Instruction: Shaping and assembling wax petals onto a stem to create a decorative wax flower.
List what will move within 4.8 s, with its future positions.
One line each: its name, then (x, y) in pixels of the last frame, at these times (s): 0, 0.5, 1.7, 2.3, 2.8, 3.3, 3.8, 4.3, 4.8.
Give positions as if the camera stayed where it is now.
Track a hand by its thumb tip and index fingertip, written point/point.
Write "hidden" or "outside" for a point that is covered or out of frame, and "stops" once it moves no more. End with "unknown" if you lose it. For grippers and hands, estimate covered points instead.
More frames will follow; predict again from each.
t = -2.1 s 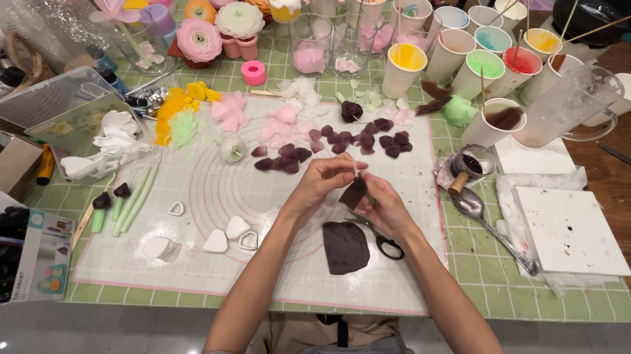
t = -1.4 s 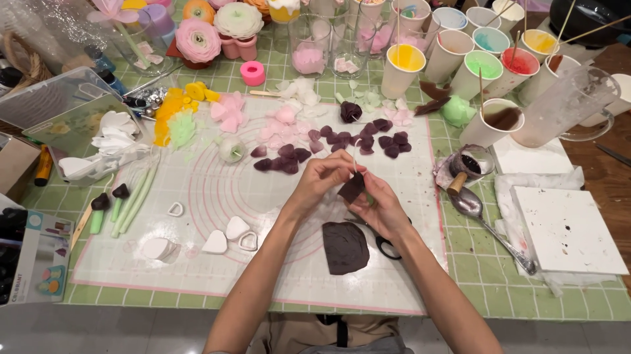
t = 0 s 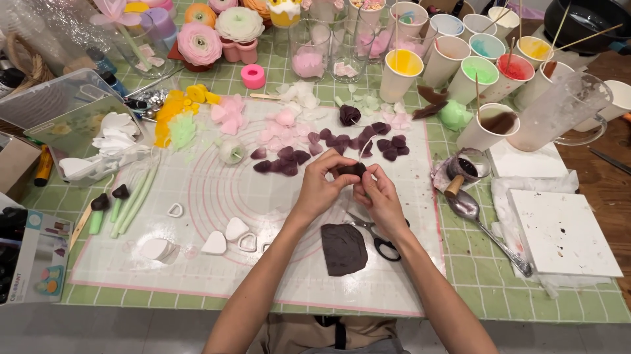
green wax stem with dark purple bud and wick: (358, 171) (361, 179) (354, 181) (355, 180) (357, 173) (351, 190) (352, 179) (354, 190) (355, 190)
left hand: (357, 180)/(355, 164) (357, 183)/(360, 159) (353, 175)/(355, 176) (353, 178)/(355, 178) (355, 177)/(357, 169) (350, 185)/(359, 176) (351, 181)/(348, 171) (353, 185)/(361, 179) (350, 185)/(356, 166)
right hand: (365, 173)/(362, 179) (371, 175)/(358, 184) (359, 184)/(358, 180) (359, 183)/(358, 178) (367, 174)/(352, 183) (358, 179)/(346, 203) (350, 188)/(341, 181) (360, 192)/(347, 203) (367, 179)/(352, 197)

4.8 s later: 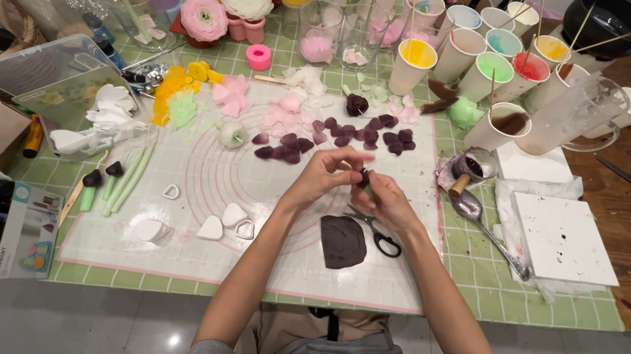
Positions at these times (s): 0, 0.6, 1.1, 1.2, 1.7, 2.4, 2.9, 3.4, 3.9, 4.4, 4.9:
left hand: (360, 174)/(368, 156) (363, 174)/(371, 171) (368, 178)/(369, 179) (368, 175)/(371, 177) (365, 172)/(370, 167) (361, 167)/(367, 161) (362, 168)/(368, 163) (360, 167)/(365, 159) (360, 164)/(366, 158) stops
right hand: (377, 170)/(360, 187) (381, 170)/(366, 193) (372, 172)/(362, 198) (373, 171)/(360, 195) (376, 170)/(360, 182) (370, 170)/(363, 174) (365, 176)/(360, 174) (358, 179)/(359, 167) (363, 176)/(370, 162) (363, 174)/(375, 167) (363, 178)/(370, 161)

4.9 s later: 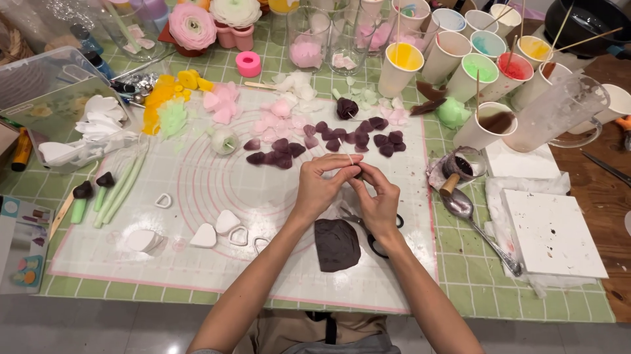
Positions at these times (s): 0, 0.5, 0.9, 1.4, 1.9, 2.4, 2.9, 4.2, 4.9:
green wax stem with dark purple bud and wick: (357, 172) (354, 176) (354, 172) (353, 171) (356, 175) (351, 172) (353, 170) (350, 182) (349, 189)
left hand: (356, 170)/(359, 163) (352, 167)/(356, 169) (350, 167)/(358, 164) (349, 165)/(355, 159) (354, 171)/(360, 166) (347, 161)/(360, 159) (344, 159)/(360, 156) (349, 164)/(359, 162) (352, 168)/(365, 170)
right hand: (352, 180)/(358, 163) (351, 182)/(351, 166) (350, 181)/(354, 167) (347, 183)/(346, 170) (351, 180)/(358, 169) (349, 182)/(347, 167) stops

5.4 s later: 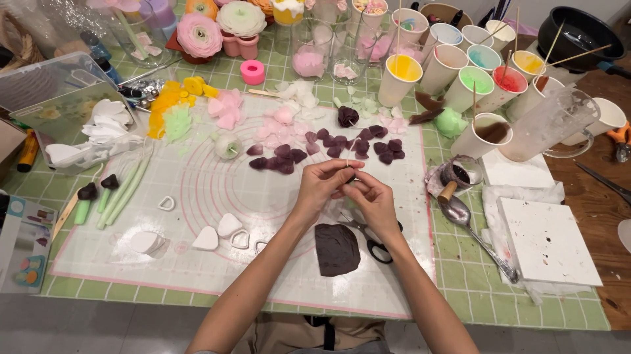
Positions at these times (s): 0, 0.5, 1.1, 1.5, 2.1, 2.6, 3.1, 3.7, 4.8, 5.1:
left hand: (348, 167)/(358, 164) (354, 180)/(359, 177) (354, 174)/(359, 172) (353, 176)/(358, 171) (354, 171)/(357, 166) (356, 176)/(357, 173) (356, 176)/(359, 173) (353, 173)/(360, 176) (348, 175)/(353, 171) (353, 187)/(359, 180)
right hand: (352, 184)/(347, 168) (349, 191)/(344, 189) (354, 183)/(347, 178) (358, 184)/(361, 170) (356, 185)/(362, 168) (363, 182)/(363, 172) (362, 183)/(364, 174) (351, 192)/(351, 183) (354, 191)/(350, 192) (352, 201)/(356, 179)

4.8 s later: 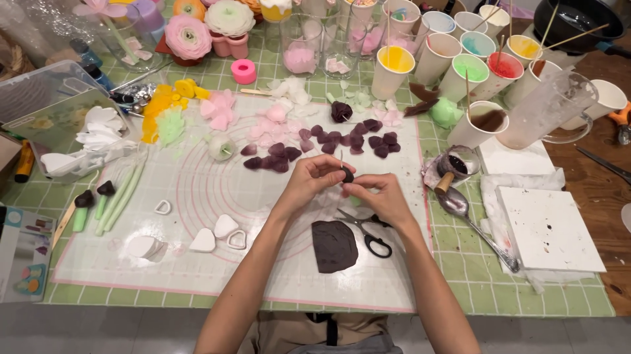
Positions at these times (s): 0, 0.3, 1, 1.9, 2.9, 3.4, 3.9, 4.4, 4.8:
green wax stem with dark purple bud and wick: (348, 178) (349, 187) (345, 174) (344, 189) (348, 183) (348, 183) (349, 183) (348, 191) (342, 182)
left hand: (341, 173)/(345, 168) (346, 183)/(352, 177) (343, 172)/(344, 168) (347, 174)/(354, 176) (337, 165)/(349, 172) (347, 176)/(350, 176) (346, 172)/(348, 177) (349, 178)/(353, 182) (340, 166)/(353, 172)
right hand: (348, 188)/(344, 189) (345, 198)/(348, 176) (347, 179)/(345, 166) (345, 194)/(343, 190) (355, 181)/(340, 194) (342, 192)/(341, 180) (344, 189)/(343, 178) (344, 196)/(343, 192) (342, 191)/(334, 179)

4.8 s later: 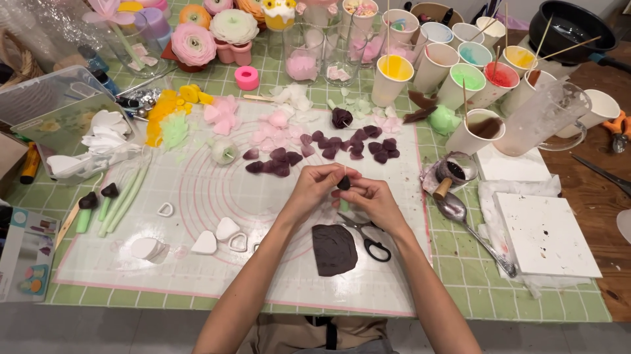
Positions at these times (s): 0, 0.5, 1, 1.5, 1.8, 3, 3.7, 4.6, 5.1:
green wax stem with dark purple bud and wick: (343, 187) (344, 194) (348, 188) (352, 186) (354, 182) stops
left hand: (341, 171)/(354, 177) (348, 179)/(357, 183) (345, 175)/(362, 180) (350, 182)/(365, 172) (353, 182)/(361, 175) (353, 185)/(360, 167) (358, 189)/(359, 172) (354, 185)/(358, 180) (359, 191)/(358, 174)
right hand: (343, 196)/(335, 184) (345, 198)/(342, 195) (348, 193)/(343, 189) (359, 186)/(344, 189) (358, 186)/(349, 183) (351, 189)/(355, 175) (349, 189)/(363, 181) (349, 191)/(358, 180) (352, 188)/(364, 178)

